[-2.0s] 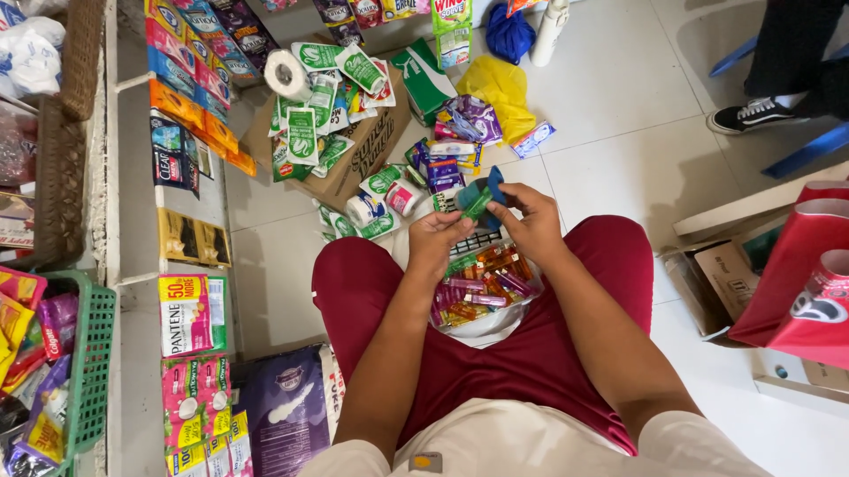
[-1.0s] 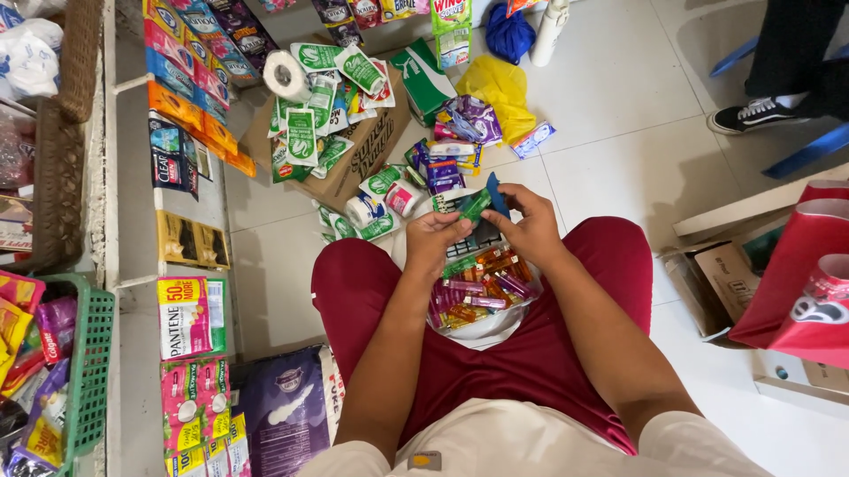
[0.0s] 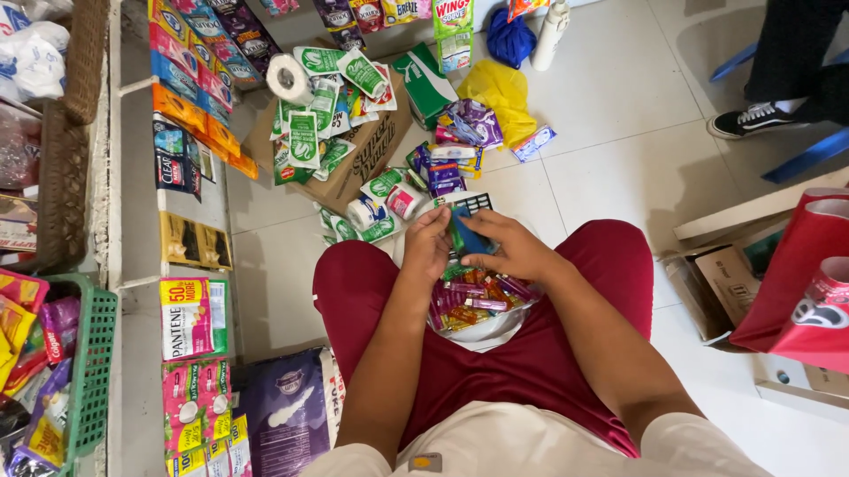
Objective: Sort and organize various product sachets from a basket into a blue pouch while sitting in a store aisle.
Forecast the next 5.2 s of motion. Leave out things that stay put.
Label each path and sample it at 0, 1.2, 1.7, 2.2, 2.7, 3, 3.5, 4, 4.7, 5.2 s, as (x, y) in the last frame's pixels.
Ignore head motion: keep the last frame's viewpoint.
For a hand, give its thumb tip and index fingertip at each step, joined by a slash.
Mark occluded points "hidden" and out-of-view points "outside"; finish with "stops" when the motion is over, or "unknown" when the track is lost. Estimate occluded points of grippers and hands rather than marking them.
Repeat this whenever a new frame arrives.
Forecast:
blue cloth: (472, 235) (467, 246) (468, 246) (466, 246) (466, 248) (467, 251) (471, 274) (481, 285) stops
left hand: (447, 209)/(446, 206) (458, 213)/(455, 201) (457, 214)/(455, 204) (461, 215)/(458, 205) (465, 216)/(460, 205) (467, 215)/(464, 205) (455, 210)/(451, 203) (457, 216)/(451, 206) (469, 229)/(458, 211) (456, 231)/(455, 217)
right hand: (464, 260)/(456, 220) (471, 238)/(460, 228) (472, 240)/(458, 230) (471, 244)/(458, 235) (468, 248)/(460, 237) (475, 235)/(467, 227) (475, 297)/(471, 296) (478, 274)/(484, 278) (476, 223)/(471, 214) (464, 229)/(459, 218)

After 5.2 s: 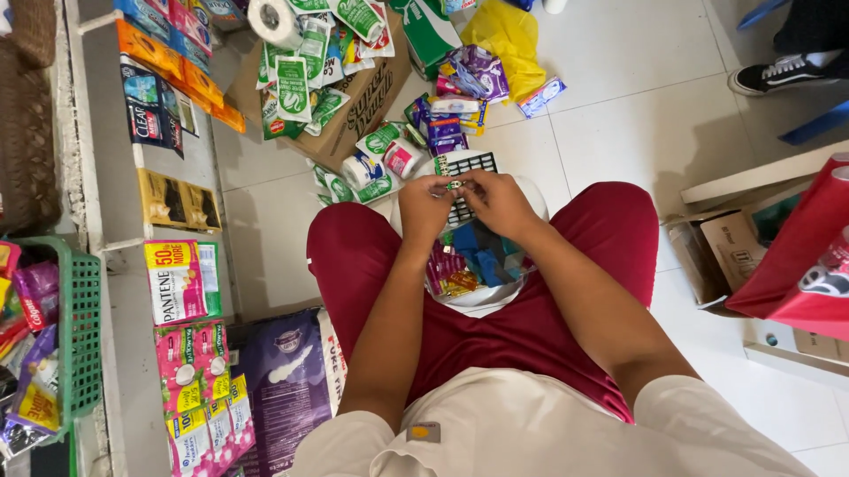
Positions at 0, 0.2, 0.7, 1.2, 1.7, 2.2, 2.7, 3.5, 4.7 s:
green lighter: (454, 186) (456, 188) (456, 177) (457, 180) (456, 190) (454, 199) (459, 188) (453, 200) (453, 205)
left hand: (455, 193)/(455, 178) (458, 196)/(456, 184) (463, 181)/(462, 168) (461, 188)/(460, 177) (460, 196)/(458, 185) (456, 204)/(455, 195) (448, 196)/(451, 185) (434, 190)/(434, 178) (440, 205)/(448, 201)
right hand: (464, 191)/(459, 180) (467, 193)/(461, 182) (469, 178)/(467, 168) (469, 184)/(464, 173) (469, 194)/(464, 181) (467, 206)/(464, 198) (468, 180)/(466, 172) (461, 199)/(457, 196) (462, 203)/(461, 197)

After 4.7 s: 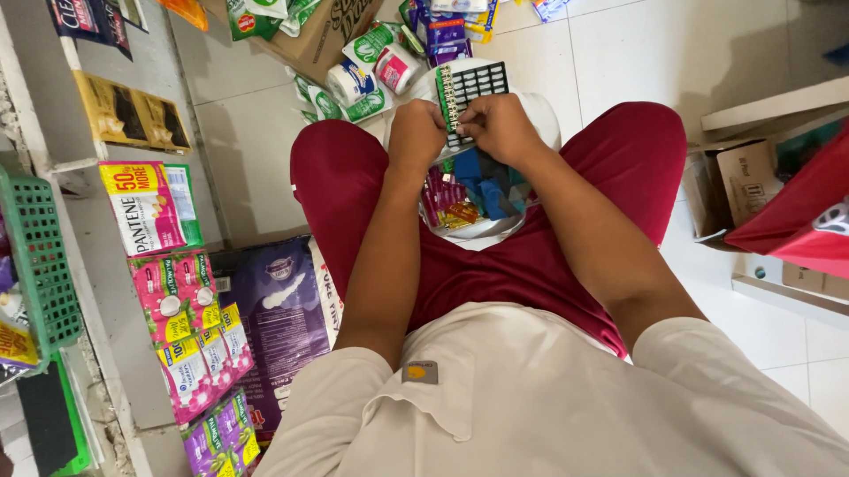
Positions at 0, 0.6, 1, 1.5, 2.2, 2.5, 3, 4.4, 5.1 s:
blue cloth: (486, 183) (481, 179) (480, 187) (489, 182) (548, 116) (489, 130) (484, 140) (492, 131) hidden
purple lighter: hidden hidden hidden hidden (475, 141) hidden hidden (477, 89) (469, 151)
left hand: (438, 133)/(447, 129) (439, 163)/(440, 161) (445, 175)/(445, 178) (449, 178)/(446, 175) (477, 152)/(467, 125) (456, 105)/(454, 86) (463, 101)/(467, 85) (472, 106)/(466, 78) (454, 156)/(455, 149)
right hand: (462, 131)/(462, 124) (480, 216)/(482, 198) (489, 213)/(493, 194) (510, 169)/(512, 175) (607, 97)/(602, 98) (508, 116)/(495, 102) (482, 141)/(476, 106) (488, 112)/(490, 98) unknown

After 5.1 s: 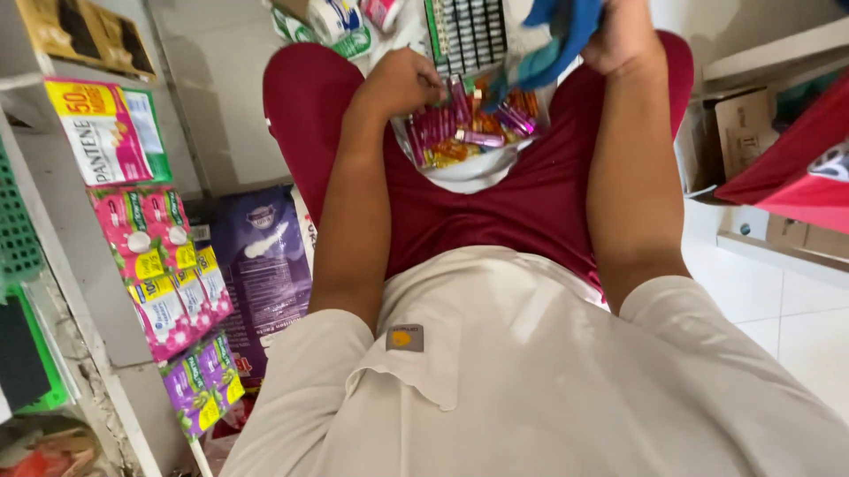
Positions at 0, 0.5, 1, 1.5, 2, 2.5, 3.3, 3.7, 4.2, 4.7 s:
blue cloth: hidden hidden (540, 49) (455, 112) (445, 127) (455, 135) (468, 137) (465, 136) (470, 130) (474, 131)
green lighter: hidden hidden (417, 32) (435, 52) (452, 72) (455, 75) (453, 90) (453, 89) (457, 95) (457, 95)
left hand: (440, 102)/(441, 94) (442, 104)/(435, 94) (433, 34)/(431, 20) (439, 72)/(447, 81) (435, 68)/(453, 62) (450, 92)/(465, 51) (467, 145)/(462, 51) (466, 146)/(462, 47) (473, 153)/(471, 56) (475, 148)/(470, 44)

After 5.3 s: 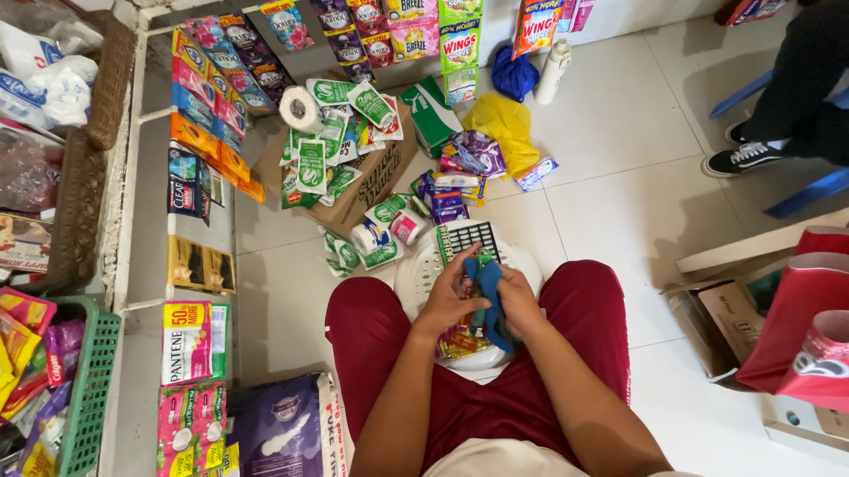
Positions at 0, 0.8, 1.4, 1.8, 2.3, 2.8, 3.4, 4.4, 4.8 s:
blue cloth: (491, 299) (491, 300) (493, 301) (493, 301) (492, 301) (503, 301) (556, 327) (577, 323) (573, 325)
green lighter: (483, 268) (483, 270) (485, 268) (485, 268) (485, 268) (489, 274) (549, 298) (567, 307) (566, 309)
left hand: (497, 306)/(480, 244) (497, 308)/(480, 247) (499, 307)/(482, 249) (500, 305)/(483, 249) (499, 305)/(483, 249) (502, 318)/(490, 255) (552, 355)/(548, 284) (572, 348)/(569, 285) (574, 342)/(568, 281)
right hand: (482, 274)/(486, 282) (492, 273)/(486, 287) (485, 269)/(488, 284) (480, 279)/(483, 283) (479, 279)/(490, 285) (486, 299)/(490, 286) (548, 316)/(550, 318) (570, 298)/(562, 304) (571, 299)/(565, 305)

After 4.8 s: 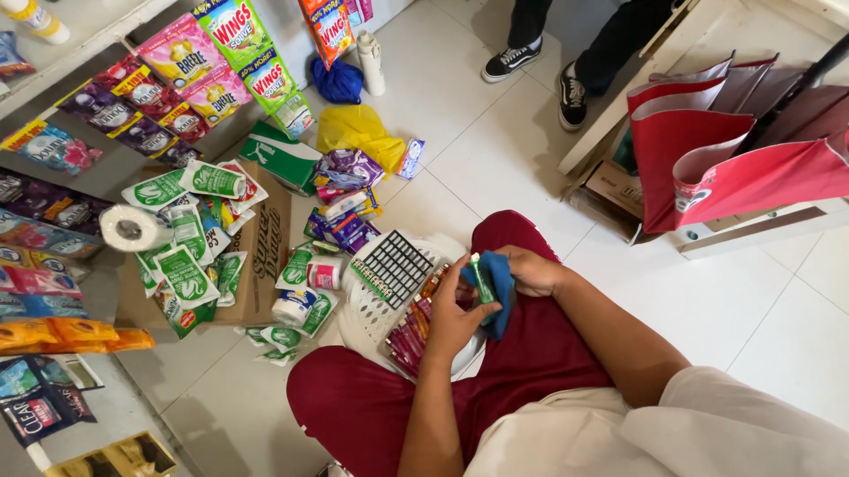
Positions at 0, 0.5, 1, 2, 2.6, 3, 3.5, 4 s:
blue cloth: (497, 289) (498, 287) (497, 290) (494, 296) (473, 294) (468, 296) stops
green lighter: (483, 280) (479, 277) (478, 278) (466, 278) (459, 302) (452, 301) stops
purple lighter: hidden hidden hidden (451, 293) (436, 312) stops
left hand: (505, 306)/(471, 256) (503, 302)/(465, 254) (497, 302)/(462, 254) (489, 300)/(457, 255) (481, 327)/(444, 275) (472, 329)/(437, 275) (470, 319)/(434, 272) (470, 318)/(431, 270)
right hand: (483, 268)/(481, 276) (484, 267)/(481, 271) (484, 275)/(481, 273) (474, 291)/(467, 283) (456, 282)/(448, 281) (450, 282)/(441, 284) (448, 272)/(441, 280) (447, 282)/(437, 284)

